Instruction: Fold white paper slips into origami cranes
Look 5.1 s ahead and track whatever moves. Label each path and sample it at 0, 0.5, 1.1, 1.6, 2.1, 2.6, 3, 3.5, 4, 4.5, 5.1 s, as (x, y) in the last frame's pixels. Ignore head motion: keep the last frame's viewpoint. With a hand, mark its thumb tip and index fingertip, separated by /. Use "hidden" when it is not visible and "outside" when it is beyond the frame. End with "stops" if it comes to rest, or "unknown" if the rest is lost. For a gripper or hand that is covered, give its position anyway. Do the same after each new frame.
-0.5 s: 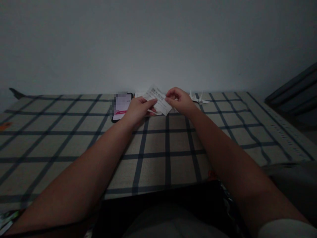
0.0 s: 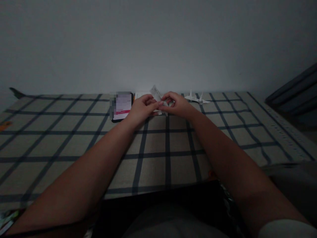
white printed paper slip: (158, 99) (159, 102) (159, 98) (156, 92) (161, 91) (159, 91) (160, 97) (160, 101) (161, 100) stops
left hand: (166, 103)/(159, 102) (165, 103)/(160, 99) (159, 101)/(156, 95) (152, 100)/(152, 94) (159, 97)/(158, 93) (158, 97)/(155, 95) (160, 103)/(157, 105) (160, 100)/(162, 104) (159, 97)/(159, 100) (158, 102)/(152, 104) (159, 96)/(155, 98)
right hand: (158, 109)/(161, 102) (159, 104)/(166, 107) (167, 95)/(173, 94) (168, 99)/(167, 96) (166, 93)/(173, 96) (167, 93)/(173, 96) (164, 98)/(168, 99) (161, 103)/(163, 101) (163, 101)/(168, 98) (166, 96)/(168, 84) (163, 96)/(167, 101)

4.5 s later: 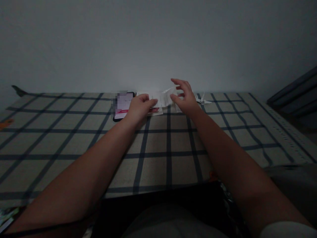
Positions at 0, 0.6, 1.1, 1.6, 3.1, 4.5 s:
left hand: (159, 101)/(154, 104) (160, 96)/(157, 97) (158, 98)/(156, 102) (158, 95)/(158, 98) (160, 97)/(160, 90) (158, 98)/(158, 92)
right hand: (168, 96)/(170, 83) (165, 96)/(169, 100) (163, 103)/(164, 102) (167, 96)/(169, 91) (166, 93)/(169, 93) (171, 101)/(172, 105)

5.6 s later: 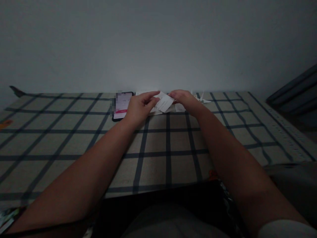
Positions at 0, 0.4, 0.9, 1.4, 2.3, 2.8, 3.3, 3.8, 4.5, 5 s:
left hand: (159, 101)/(160, 93) (166, 108)/(164, 102) (164, 105)/(155, 97) (159, 101)/(159, 93) (158, 99)/(158, 96) (159, 93)/(161, 96) (163, 102)/(161, 97) (161, 93)/(157, 98) (163, 99)/(159, 101) (162, 103)/(158, 106)
right hand: (167, 95)/(169, 102) (164, 102)/(166, 100) (160, 105)/(160, 95) (161, 104)/(159, 100) (164, 101)/(165, 94) (164, 95)/(167, 98) (164, 96)/(166, 96) (164, 95)/(166, 96) (162, 97)/(165, 97) (163, 101)/(166, 106)

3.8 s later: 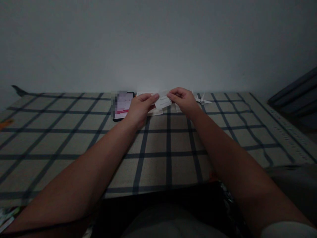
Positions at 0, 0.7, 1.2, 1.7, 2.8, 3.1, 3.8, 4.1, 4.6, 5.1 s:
left hand: (161, 93)/(158, 98) (163, 99)/(160, 101) (162, 103)/(158, 106) (164, 106)/(159, 110) (162, 108)/(160, 111) (160, 106)/(160, 108) (166, 105)/(163, 109) (160, 105)/(158, 109) (164, 107)/(161, 112) (159, 107)/(163, 107)
right hand: (165, 95)/(167, 96) (163, 97)/(166, 98) (164, 102)/(167, 106) (164, 105)/(168, 107) (165, 105)/(169, 108) (168, 101)/(173, 105) (168, 101)/(172, 105) (172, 99)/(172, 104) (165, 106)/(168, 107) (169, 103)/(169, 107)

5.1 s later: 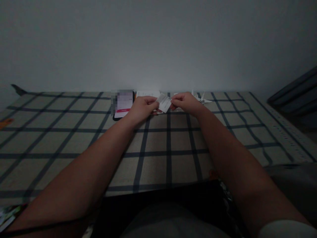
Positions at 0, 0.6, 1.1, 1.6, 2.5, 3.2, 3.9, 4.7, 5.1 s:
white printed paper slip: (164, 102) (163, 98) (163, 98) (162, 95) (154, 102) (161, 102) (159, 104) (159, 106) (159, 107)
left hand: (159, 106)/(163, 106) (159, 103)/(163, 97) (160, 99)/(163, 97) (162, 103)/(160, 94) (158, 102)/(155, 96) (161, 99)/(159, 101) (162, 99)/(160, 102) (160, 105)/(158, 95) (160, 109)/(160, 99)
right hand: (169, 102)/(169, 106) (165, 103)/(167, 102) (163, 102)/(162, 105) (165, 100)/(164, 99) (159, 105)/(152, 101) (161, 99)/(164, 102) (161, 100)/(164, 99) (161, 102)/(166, 104) (163, 103)/(164, 103)

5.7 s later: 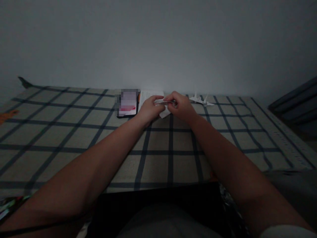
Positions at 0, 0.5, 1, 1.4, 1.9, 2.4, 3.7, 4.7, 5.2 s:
white printed paper slip: (164, 106) (161, 100) (161, 102) (163, 101) (166, 104) (166, 103) (166, 105) (168, 104) (162, 97)
left hand: (166, 108)/(165, 99) (162, 103)/(158, 94) (163, 104)/(159, 93) (168, 105)/(166, 99) (167, 106)/(163, 98) (169, 104)/(166, 97) (168, 102)/(166, 103) (171, 101)/(166, 105) (165, 99)/(163, 102)
right hand: (168, 104)/(167, 104) (162, 105)/(162, 92) (162, 109)/(160, 98) (164, 104)/(162, 97) (164, 100)/(163, 101) (164, 101)/(164, 96) (167, 102)/(162, 96) unknown

